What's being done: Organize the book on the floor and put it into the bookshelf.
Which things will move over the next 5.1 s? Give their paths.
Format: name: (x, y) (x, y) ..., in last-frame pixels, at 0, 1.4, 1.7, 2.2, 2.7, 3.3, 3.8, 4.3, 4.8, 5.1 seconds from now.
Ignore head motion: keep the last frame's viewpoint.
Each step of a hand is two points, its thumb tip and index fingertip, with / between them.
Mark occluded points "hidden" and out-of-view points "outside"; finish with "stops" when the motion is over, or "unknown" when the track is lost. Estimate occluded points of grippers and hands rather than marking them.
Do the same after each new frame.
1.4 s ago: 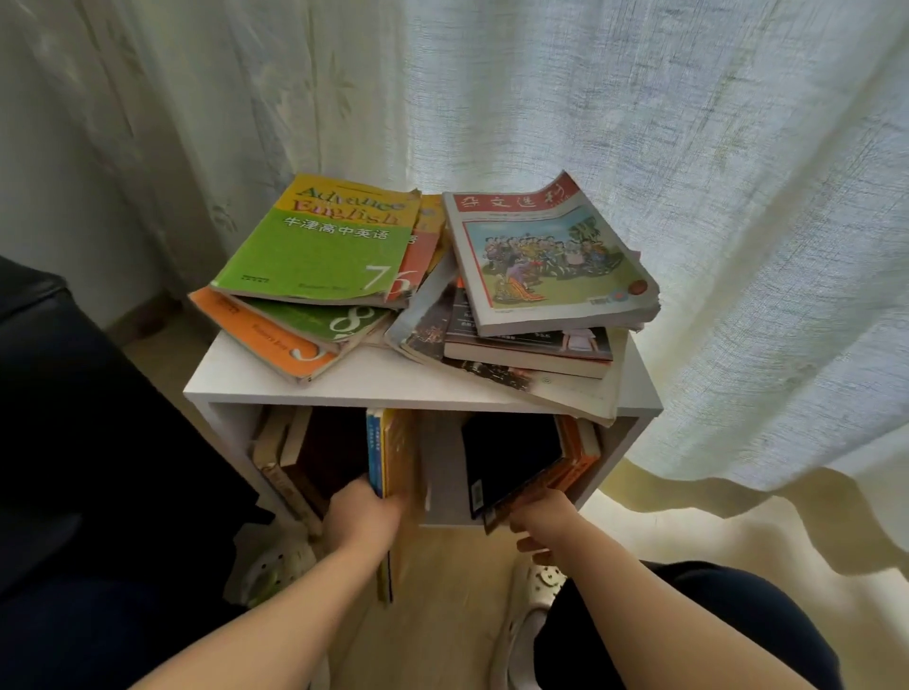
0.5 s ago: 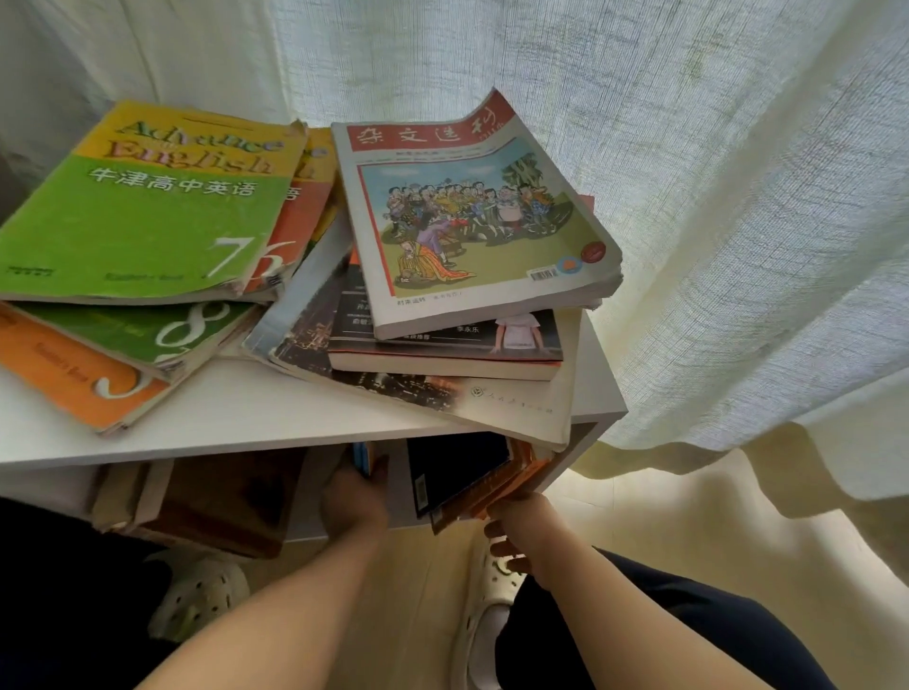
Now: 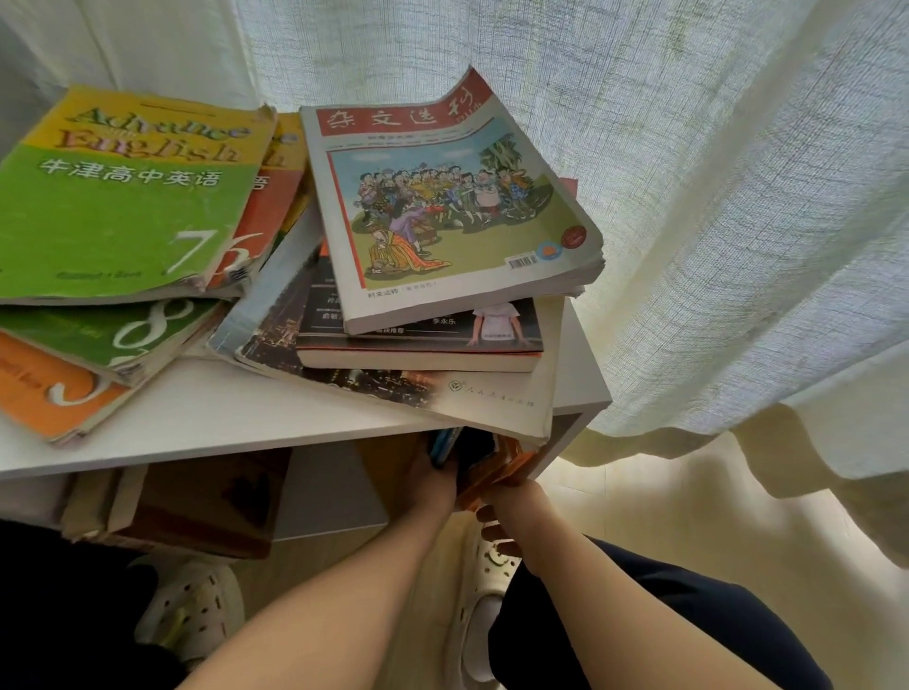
yellow and blue thin books: (412, 462) (434, 495) (398, 510) stops
Advance English 7 and 6 textbooks: (125, 199) (125, 199) (125, 199) (125, 199) (136, 204) (215, 187) (244, 220) outside (213, 192) (147, 293)
left hand: (450, 447)/(432, 425) (416, 490)/(439, 453) (321, 426)/(349, 402) (242, 287)/(203, 212) (122, 210)/(92, 193) (61, 148)/(54, 100) (127, 230)/(97, 209) outside (4, 326)/outside outside
right hand: (485, 493)/(474, 500) (454, 496)/(457, 499) (395, 421)/(378, 421) (310, 286)/(376, 206) (330, 276)/(375, 227) (336, 266)/(377, 213) (331, 265)/(373, 219) (209, 96)/(345, 130) (260, 278)/(238, 172) (207, 423)/(152, 330)

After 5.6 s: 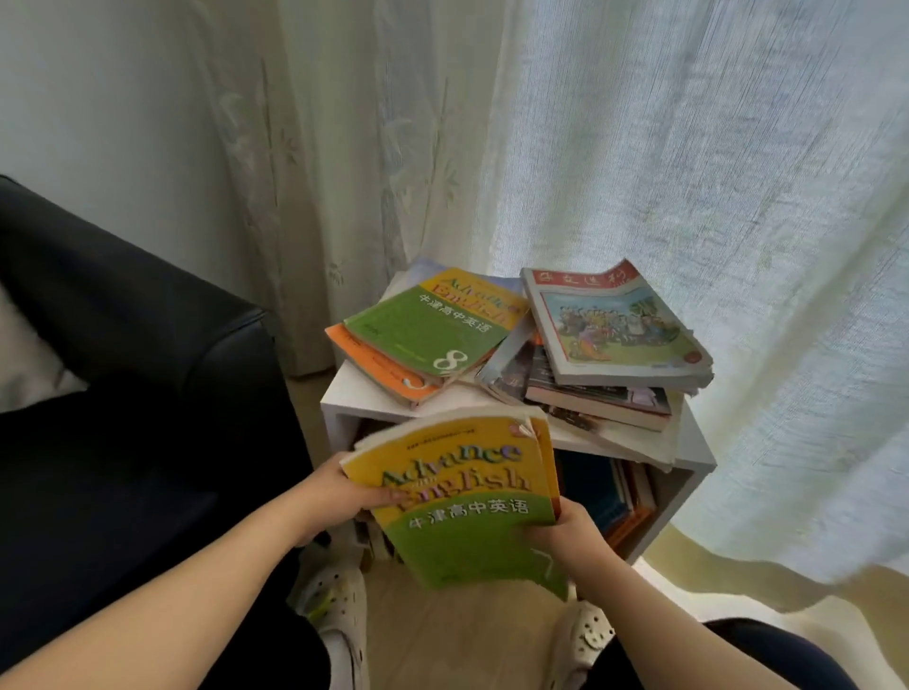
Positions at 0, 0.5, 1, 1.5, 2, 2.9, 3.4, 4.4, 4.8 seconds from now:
yellow and blue thin books: (585, 487) (585, 487) (575, 492) (588, 492) (627, 488) hidden hidden hidden hidden
Advance English 7 and 6 textbooks: (466, 505) (466, 550) (487, 494) (524, 482) (568, 504) (534, 495) stops
Advance English 8 and 5 textbooks: (433, 324) (433, 324) (433, 324) (433, 324) (433, 324) (433, 324) (441, 323) (410, 260) (447, 281)
left hand: (406, 497)/(412, 470) (423, 519)/(422, 507) (470, 455)/(469, 467) (535, 472)/(529, 485) (608, 527)/(586, 488) (478, 350)/(480, 348) (436, 341)/(415, 341) (335, 247)/(334, 260) (382, 332)/(373, 290)
right hand: (520, 530)/(507, 514) (527, 532)/(526, 534) (577, 527)/(578, 534) (595, 522)/(588, 534) (606, 531)/(597, 544) (530, 381)/(523, 389) (474, 363)/(478, 342) (443, 277)/(462, 321) (476, 320)/(482, 284)

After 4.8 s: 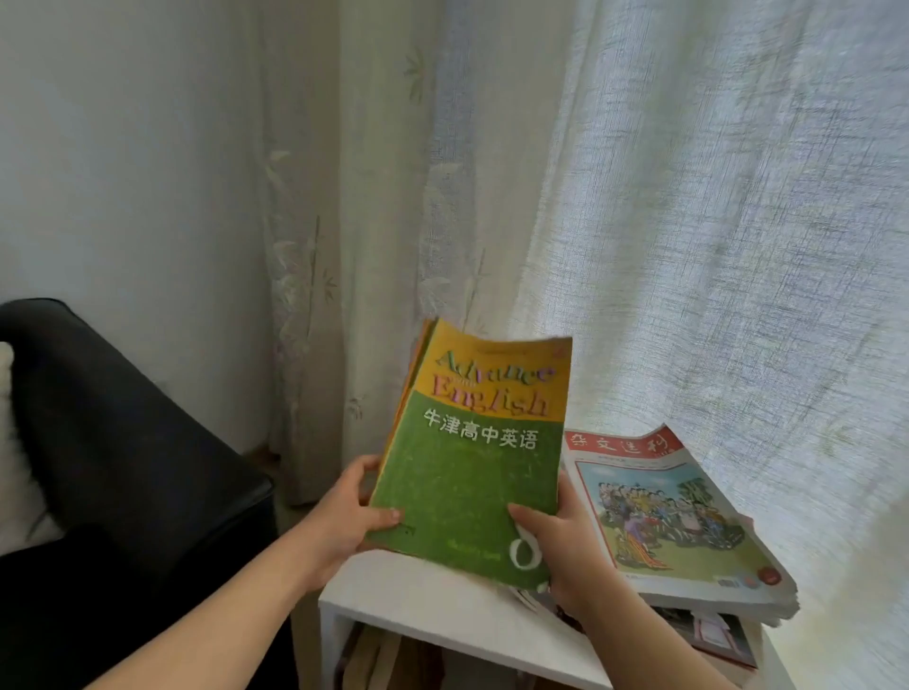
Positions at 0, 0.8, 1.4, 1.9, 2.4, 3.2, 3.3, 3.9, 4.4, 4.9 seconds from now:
Advance English 8 and 5 textbooks: (476, 452) (450, 454) (478, 632) outside outside (496, 682) outside outside outside outside
left hand: (401, 516)/(396, 463) (394, 446)/(395, 425) outside/(427, 631) outside outside (526, 678)/outside outside outside outside outside
right hand: (509, 510)/(518, 471) (492, 501)/(486, 485) outside/(537, 685) outside outside outside outside outside outside outside

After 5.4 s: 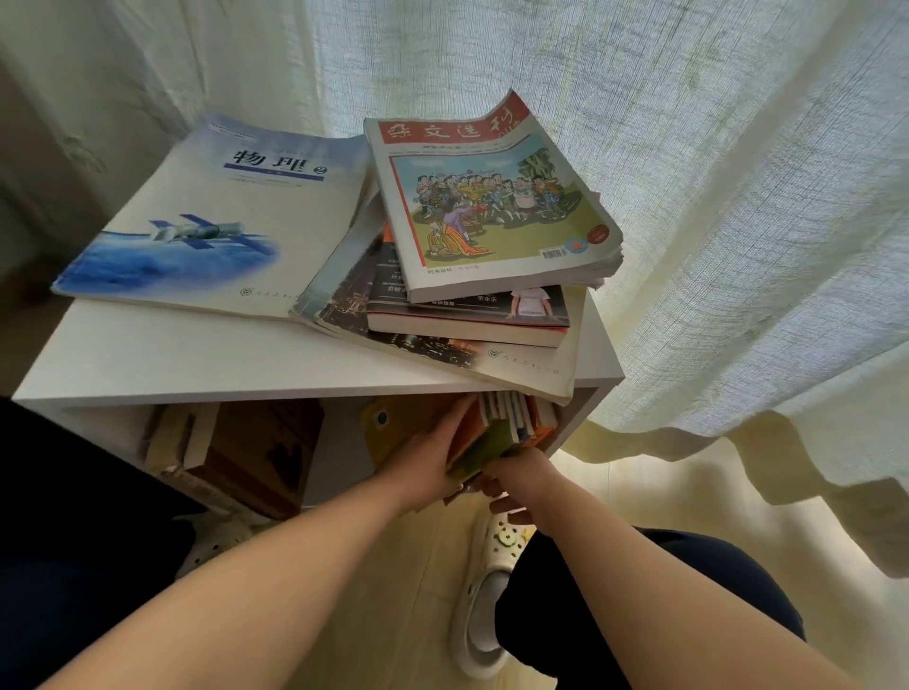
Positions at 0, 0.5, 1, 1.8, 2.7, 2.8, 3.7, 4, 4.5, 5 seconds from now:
Advance English 7 and 6 textbooks: (486, 441) (475, 463) stops
white and blue physics textbook: (227, 218) (227, 218) (227, 218) (246, 213) (204, 229) (204, 229) (204, 229) (204, 229) (204, 229) (83, 156)
blue math 3 textbook: (338, 260) (338, 260) (338, 260) (338, 260) (370, 240) (372, 240) (297, 140) outside (248, 234) (222, 199)
red-topped cartoon cover magazines: (487, 201) (487, 201) (487, 201) (487, 201) (499, 181) (496, 181) (504, 161) (489, 177) (463, 168) (454, 166)
left hand: (476, 480)/(476, 382) (421, 416)/(433, 376) (269, 263)/(280, 248) (130, 204)/(132, 193) (350, 267)/(331, 254) (373, 269)/(353, 279) (256, 120)/(252, 121) outside (128, 272)/(92, 253) (109, 187)/(86, 191)
right hand: (481, 464)/(476, 475) (444, 423)/(440, 424) (386, 258)/(396, 206) (365, 270)/(398, 231) (376, 304)/(413, 219) (383, 303)/(415, 222) (440, 241)/(397, 186) (401, 275)/(381, 230) (395, 274)/(381, 232) (391, 277)/(381, 239)

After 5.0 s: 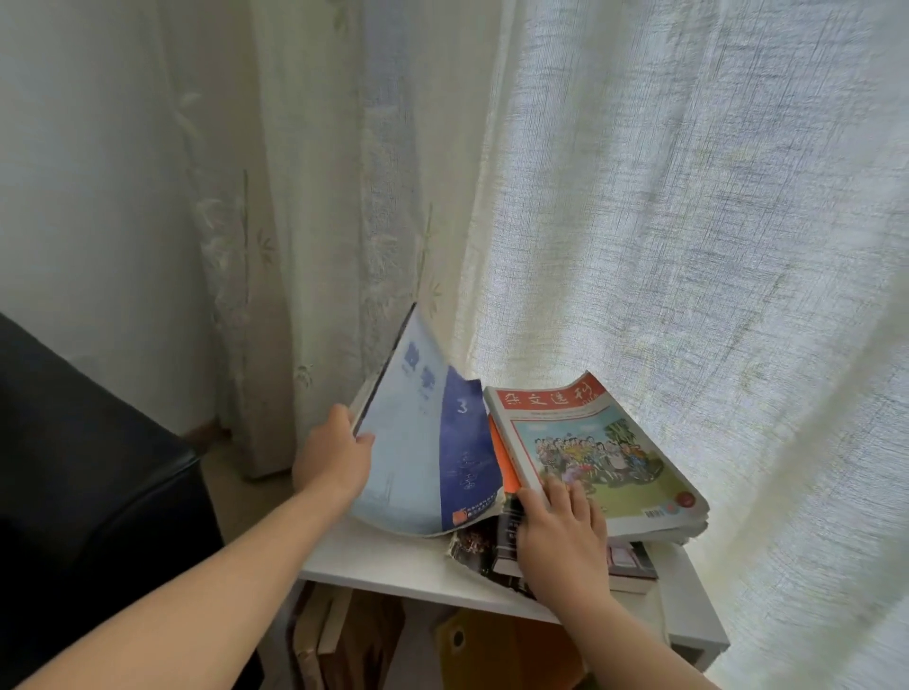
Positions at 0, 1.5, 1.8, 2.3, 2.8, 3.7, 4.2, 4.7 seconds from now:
Advance English 7 and 6 textbooks: outside outside outside outside outside (604, 682) (596, 685) (599, 672)
Advance English 8 and 5 textbooks: (504, 652) (504, 652) (504, 652) (504, 652) (496, 649) (498, 658) (494, 664) (515, 681)
blue math 3 textbook: (423, 441) (449, 536) outside outside outside outside outside (462, 637)
left hand: (363, 427)/(347, 426) (379, 534)/(385, 505) outside/(364, 646) outside outside (417, 681)/(413, 678) (402, 660)/(397, 674) (477, 632)/(471, 621)
right hand: (525, 511)/(517, 479) (523, 601)/(529, 555) outside outside (514, 679)/(513, 677) (535, 688)/outside outside outside

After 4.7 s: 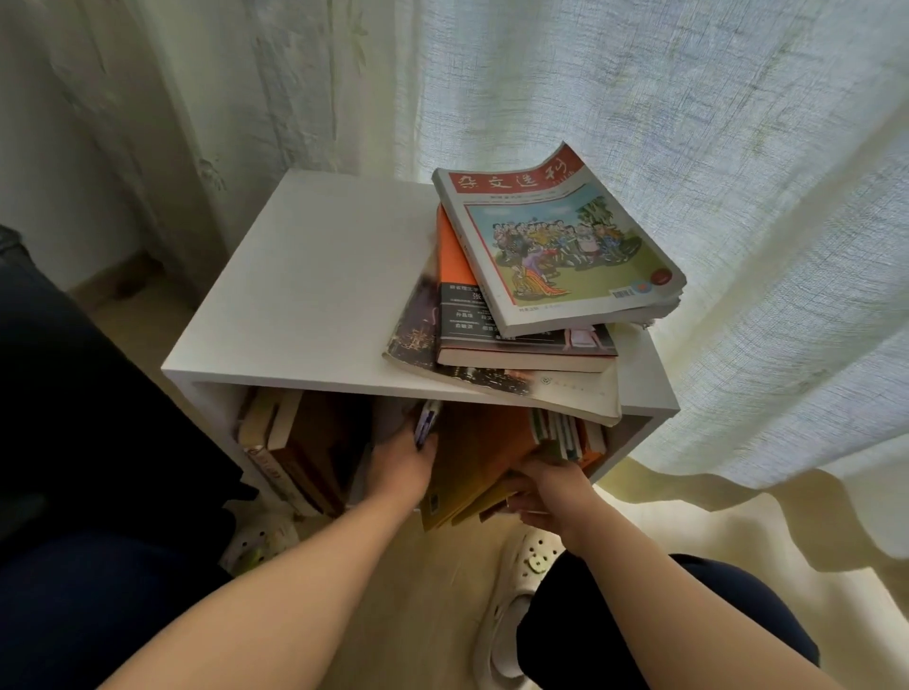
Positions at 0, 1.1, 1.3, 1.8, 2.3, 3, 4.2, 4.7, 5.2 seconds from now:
Advance English 7 and 6 textbooks: (547, 444) hidden hidden (505, 490) (515, 481) (532, 480) stops
Advance English 8 and 5 textbooks: (476, 458) (505, 495) (490, 502) (461, 501) (465, 502) (505, 477) (505, 477) (505, 477) hidden
blue math 3 textbook: (415, 427) (468, 442) (459, 441) (427, 436) (426, 437) (437, 448) stops
orange and black book: (497, 336) (497, 336) (497, 336) (497, 336) (497, 336) (497, 336) (482, 238) (320, 271) (306, 270)
red-topped cartoon cover magazines: (554, 242) (554, 242) (554, 242) (554, 242) (554, 242) (554, 242) (582, 223) (541, 247) (557, 255)
left hand: (430, 422)/(426, 413) (514, 464)/(510, 411) (512, 468)/(512, 427) (513, 445)/(510, 407) (513, 466)/(534, 415) (482, 356)/(495, 338) (448, 223)/(425, 226) (251, 276)/(243, 289) (448, 298)/(448, 280)
right hand: (518, 462)/(508, 465) (535, 454)/(528, 456) (540, 453)/(534, 457) (551, 442)/(542, 413) (563, 444)/(551, 427) (519, 373)/(506, 359) (561, 223)/(577, 230) (526, 215)/(528, 251) (503, 282)/(517, 295)

